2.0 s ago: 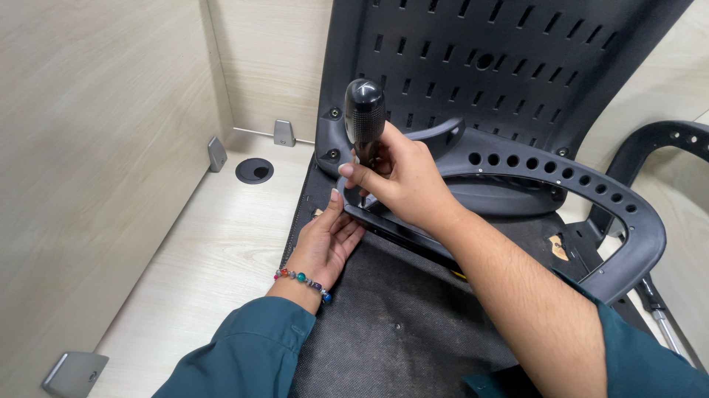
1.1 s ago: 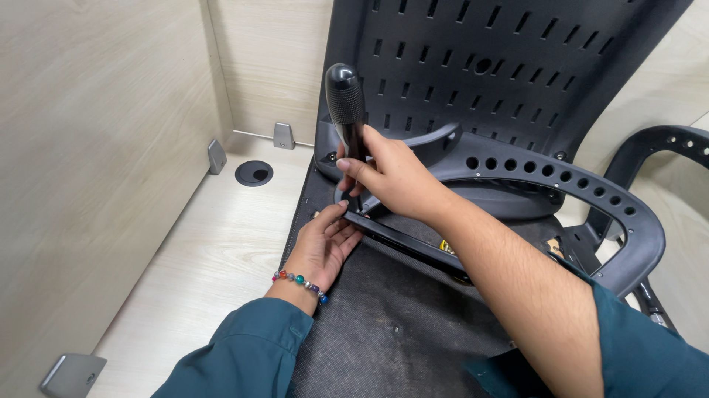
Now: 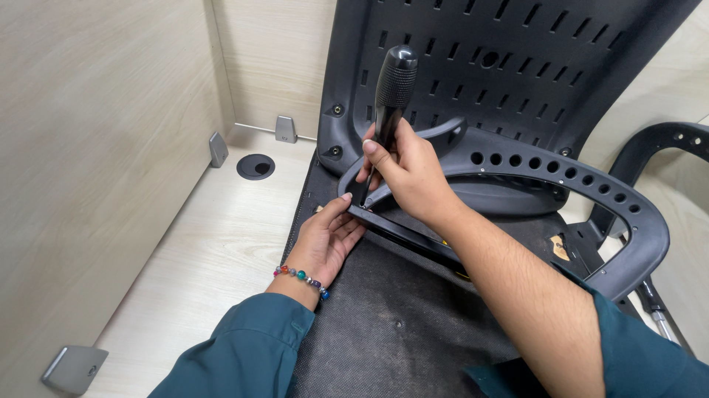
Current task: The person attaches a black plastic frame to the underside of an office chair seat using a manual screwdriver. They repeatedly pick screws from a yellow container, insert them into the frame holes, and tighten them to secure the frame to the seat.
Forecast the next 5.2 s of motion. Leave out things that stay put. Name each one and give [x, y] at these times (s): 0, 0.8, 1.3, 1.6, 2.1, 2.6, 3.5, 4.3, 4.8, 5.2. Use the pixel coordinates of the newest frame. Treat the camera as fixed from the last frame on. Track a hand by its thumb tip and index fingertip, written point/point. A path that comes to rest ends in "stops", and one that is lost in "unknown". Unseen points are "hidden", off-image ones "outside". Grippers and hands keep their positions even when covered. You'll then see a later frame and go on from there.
black-handled screwdriver: [388, 113] [384, 115] [353, 129] [349, 117] [369, 137] [349, 119] [378, 127] [341, 158] [364, 142] [376, 148]
black plastic armrest frame with holes: [523, 171] [523, 170] [523, 170] [521, 171] [522, 170] [522, 171] [525, 169] [531, 169] [533, 170] [538, 172]
left hand: [344, 196]/[353, 200] [344, 196]/[350, 201] [342, 195]/[353, 198] [342, 195]/[354, 199] [339, 193]/[351, 202] [337, 194]/[351, 202] [339, 198]/[355, 209] [349, 208]/[362, 208] stops
right hand: [365, 142]/[366, 139] [364, 144]/[364, 142] [336, 173]/[354, 155] [329, 154]/[336, 146] [351, 180]/[366, 162] [337, 140]/[336, 152] [348, 155]/[364, 150] [332, 174]/[357, 167] [362, 170]/[353, 163] [359, 169]/[368, 155]

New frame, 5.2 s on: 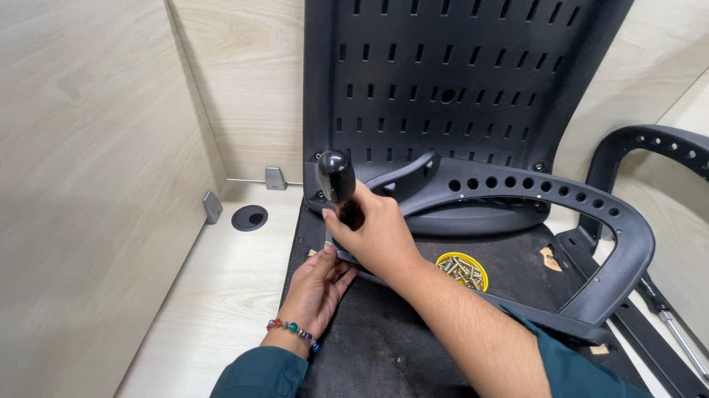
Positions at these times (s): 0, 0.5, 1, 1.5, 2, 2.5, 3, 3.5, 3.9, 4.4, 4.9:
black-handled screwdriver: [341, 193] [325, 201] [320, 193] [327, 189] [308, 206] [340, 179] [333, 190] [322, 194] [334, 196] [342, 179] [327, 200]
right hand: [327, 215]/[336, 200] [328, 218]/[328, 210] [321, 224]/[338, 213] [338, 208]/[324, 208] [315, 230]/[333, 219] [347, 198]/[331, 200] [332, 215]/[342, 204] [337, 220]/[321, 218] [330, 218]/[346, 210] [347, 199]/[336, 199] [324, 227]/[342, 215]

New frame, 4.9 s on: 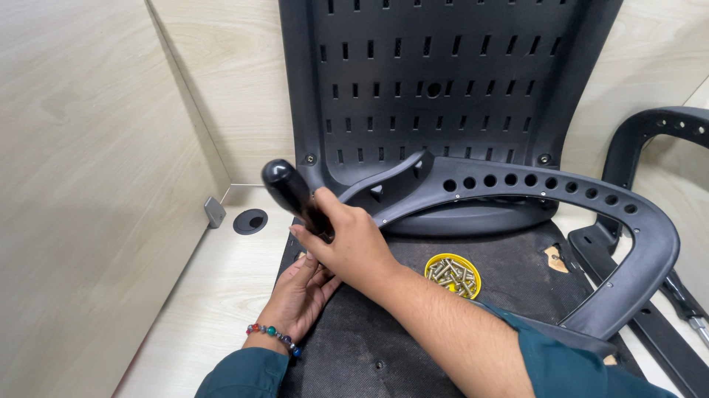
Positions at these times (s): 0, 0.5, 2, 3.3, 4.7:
black-handled screwdriver: [299, 201] [316, 181] [303, 185] [308, 192] [295, 203]
black plastic armrest frame with holes: [497, 190] [495, 190] [501, 192] [505, 200] [488, 202]
left hand: [312, 249]/[333, 248] [307, 245]/[323, 249] [310, 247]/[330, 250] [308, 244]/[321, 250] [294, 247]/[316, 249]
right hand: [295, 229]/[316, 216] [312, 208]/[297, 201] [297, 223]/[311, 205] [297, 225]/[311, 205] [274, 237]/[297, 226]

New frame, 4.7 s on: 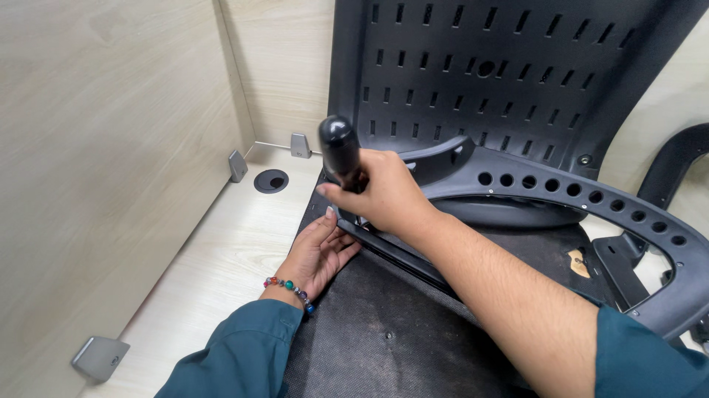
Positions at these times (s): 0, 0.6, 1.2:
black-handled screwdriver: [346, 163] [341, 152] [318, 168]
right hand: [321, 193]/[343, 185] [340, 186]/[324, 184] [330, 201]/[332, 178]

